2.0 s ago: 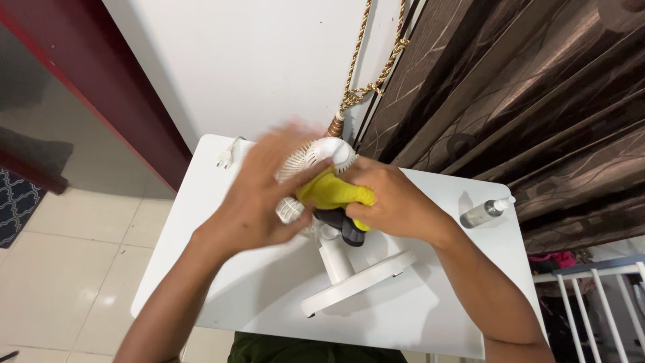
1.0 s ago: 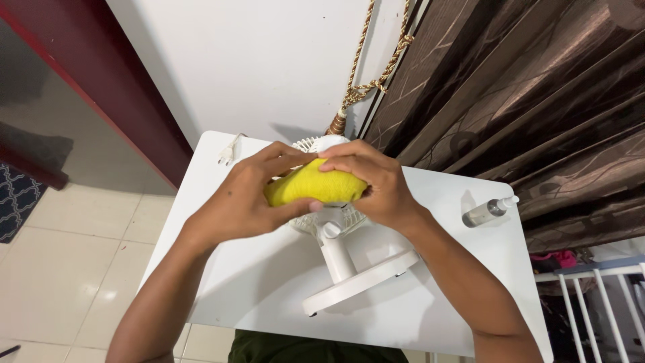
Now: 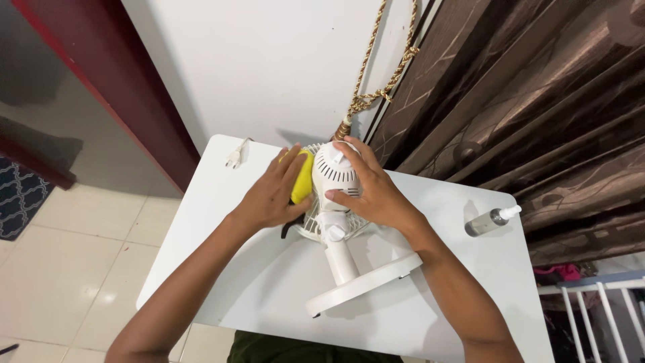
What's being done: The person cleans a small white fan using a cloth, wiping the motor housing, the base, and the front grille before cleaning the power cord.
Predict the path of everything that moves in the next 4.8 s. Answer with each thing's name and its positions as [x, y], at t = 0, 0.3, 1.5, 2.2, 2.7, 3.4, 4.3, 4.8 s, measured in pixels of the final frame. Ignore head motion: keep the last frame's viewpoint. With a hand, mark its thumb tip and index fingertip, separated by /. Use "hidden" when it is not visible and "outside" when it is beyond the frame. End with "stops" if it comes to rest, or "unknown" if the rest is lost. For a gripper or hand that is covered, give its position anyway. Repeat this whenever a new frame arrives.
yellow and grey cleaning cloth: [301, 176] [308, 169] [306, 164] [304, 169] [308, 155] [301, 170] [309, 198] [371, 167]
left hand: [309, 199]/[302, 152] [313, 190]/[306, 147] [303, 198]/[307, 158] [303, 196]/[305, 159] [308, 183]/[312, 150] [297, 191]/[304, 160] [304, 223]/[311, 186] [350, 169]/[360, 140]
right hand: [327, 195]/[335, 142] [331, 188]/[340, 137] [340, 181]/[359, 137] [339, 183]/[356, 137] [344, 179]/[362, 137] [342, 180]/[359, 137] [341, 181]/[361, 132] [376, 193]/[372, 123]

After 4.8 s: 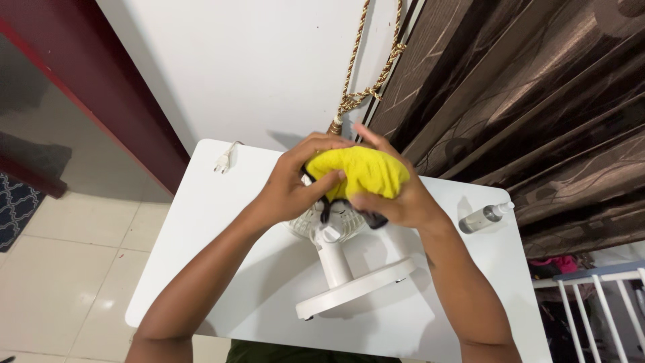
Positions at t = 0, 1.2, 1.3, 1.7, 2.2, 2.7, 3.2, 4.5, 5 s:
small white desk fan: [326, 227] [340, 212] [340, 213] [336, 203] [336, 197] [335, 208] [333, 208] [336, 205] [324, 198]
yellow and grey cleaning cloth: [358, 174] [433, 172] [438, 175] [381, 184] [369, 207] [369, 230] [377, 243] [388, 202] [346, 214]
left hand: [337, 177]/[346, 147] [336, 207]/[306, 144] [338, 206]/[302, 145] [337, 206]/[300, 148] [335, 206]/[308, 151] [339, 222]/[308, 168] [339, 222]/[305, 167] [338, 209]/[305, 162] [335, 211]/[294, 159]
right hand: [362, 201]/[358, 129] [425, 176]/[435, 146] [428, 180]/[437, 149] [384, 208]/[392, 173] [371, 228]/[357, 196] [377, 254]/[357, 223] [389, 263]/[367, 233] [382, 222]/[385, 185] [342, 243]/[343, 204]

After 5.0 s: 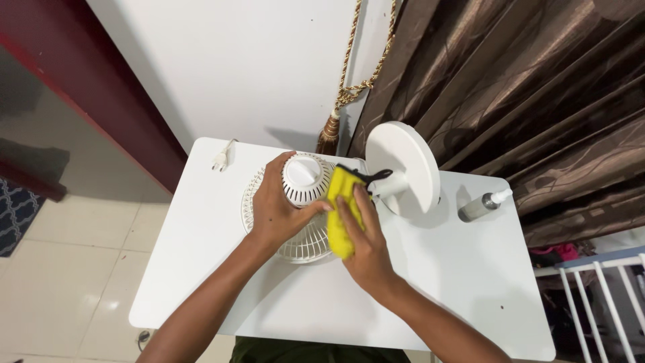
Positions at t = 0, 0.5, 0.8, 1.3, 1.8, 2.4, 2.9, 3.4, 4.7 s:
small white desk fan: [321, 194] [334, 194] [333, 194] [327, 197] [330, 199] [331, 198] [332, 198] [328, 199] [318, 202]
yellow and grey cleaning cloth: [344, 209] [350, 245] [383, 175] [358, 204] [359, 223] [352, 229] [343, 256] [348, 171] [341, 183]
right hand: [341, 238]/[340, 199] [371, 273]/[341, 231] [386, 201]/[384, 153] [370, 235]/[351, 195] [364, 252]/[348, 217] [357, 265]/[341, 227] [366, 283]/[338, 242] [357, 197]/[352, 149] [354, 214]/[336, 171]

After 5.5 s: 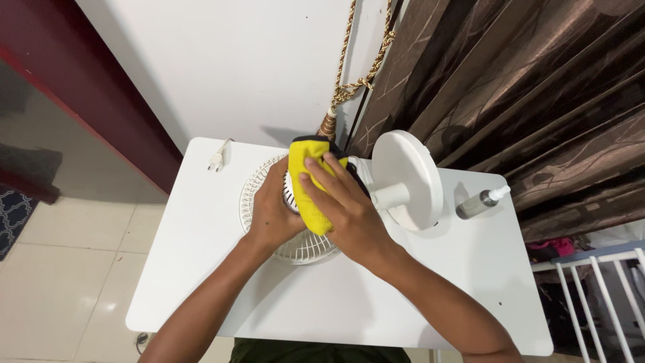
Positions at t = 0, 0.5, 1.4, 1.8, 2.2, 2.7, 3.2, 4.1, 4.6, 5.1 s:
small white desk fan: [292, 198] [328, 199] [314, 198] [289, 201] [283, 203] [284, 207] [306, 199] [308, 205] [310, 200] [310, 199]
yellow and grey cleaning cloth: [315, 184] [374, 226] [430, 208] [406, 230] [373, 167] [380, 150] [422, 187] [410, 205] [383, 153] [412, 209]
left hand: [325, 206]/[297, 157] [329, 209]/[299, 157] [385, 213]/[363, 178] [359, 221]/[335, 211] [349, 227]/[328, 219] [354, 227]/[333, 204] [276, 158]/[232, 122] [274, 215]/[269, 166] [279, 216]/[269, 165] [284, 214]/[272, 163]
right hand: [325, 213]/[302, 176] [372, 246]/[371, 215] [420, 228]/[431, 199] [394, 245]/[404, 218] [377, 193]/[371, 148] [363, 164]/[372, 140] [396, 190]/[421, 162] [400, 214]/[416, 183] [378, 174]/[368, 136] [398, 226]/[405, 195]

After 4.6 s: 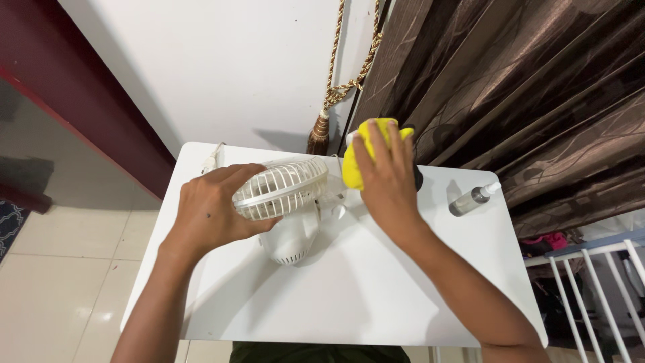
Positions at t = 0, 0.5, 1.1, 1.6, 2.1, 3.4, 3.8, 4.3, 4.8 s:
small white desk fan: [302, 202] [303, 200] [287, 201] [295, 200] [302, 200] [280, 199] [305, 247] [303, 239] [305, 200]
yellow and grey cleaning cloth: [373, 153] [403, 207] [312, 178] [319, 187] [330, 181] [305, 184] [290, 186] [289, 183] [242, 190]
left hand: [273, 218]/[261, 169] [277, 216]/[263, 166] [288, 217]/[274, 169] [290, 217]/[274, 169] [291, 217]/[276, 170] [293, 216]/[276, 167] [297, 235]/[261, 160] [266, 214]/[289, 193] [262, 222]/[227, 184]
right hand: [370, 174]/[358, 137] [390, 224]/[395, 193] [306, 205]/[302, 163] [314, 214]/[313, 177] [326, 216]/[322, 168] [300, 207]/[293, 169] [282, 224]/[303, 154] [313, 223]/[345, 129] [291, 226]/[297, 163]

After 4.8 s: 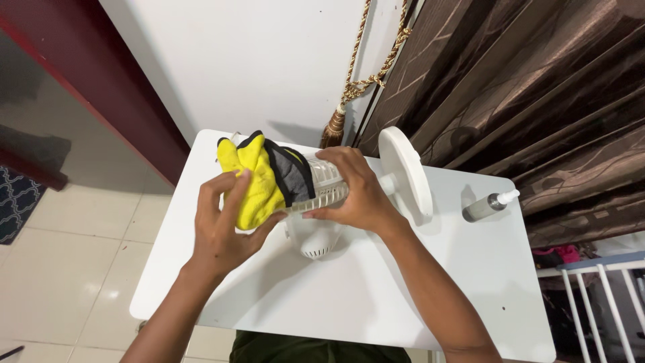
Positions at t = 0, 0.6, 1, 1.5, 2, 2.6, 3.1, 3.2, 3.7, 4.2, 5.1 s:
small white desk fan: [322, 195] [342, 195] [333, 192] [332, 194] [328, 186] [341, 193] [333, 218] [336, 209] [306, 167] [309, 167] [339, 198]
yellow and grey cleaning cloth: [262, 179] [285, 188] [274, 181] [253, 182] [251, 165] [280, 162] [347, 166] [340, 159] [350, 198] [359, 187] [322, 193]
left hand: [279, 213]/[248, 173] [272, 223]/[292, 193] [263, 215]/[269, 179] [259, 204]/[243, 174] [257, 186]/[249, 157] [296, 196]/[289, 160] [333, 203]/[360, 175] [321, 192]/[351, 166] [325, 248]/[363, 212] [337, 210]/[372, 192] [278, 192]/[243, 156]
right hand: [306, 220]/[318, 156] [326, 213]/[343, 158] [322, 214]/[341, 160] [326, 216]/[345, 160] [331, 218]/[354, 170] [328, 243]/[353, 217] [337, 237]/[352, 223] [335, 238]/[353, 224] [341, 245]/[353, 220] [350, 246]/[351, 230] [337, 246]/[353, 229]

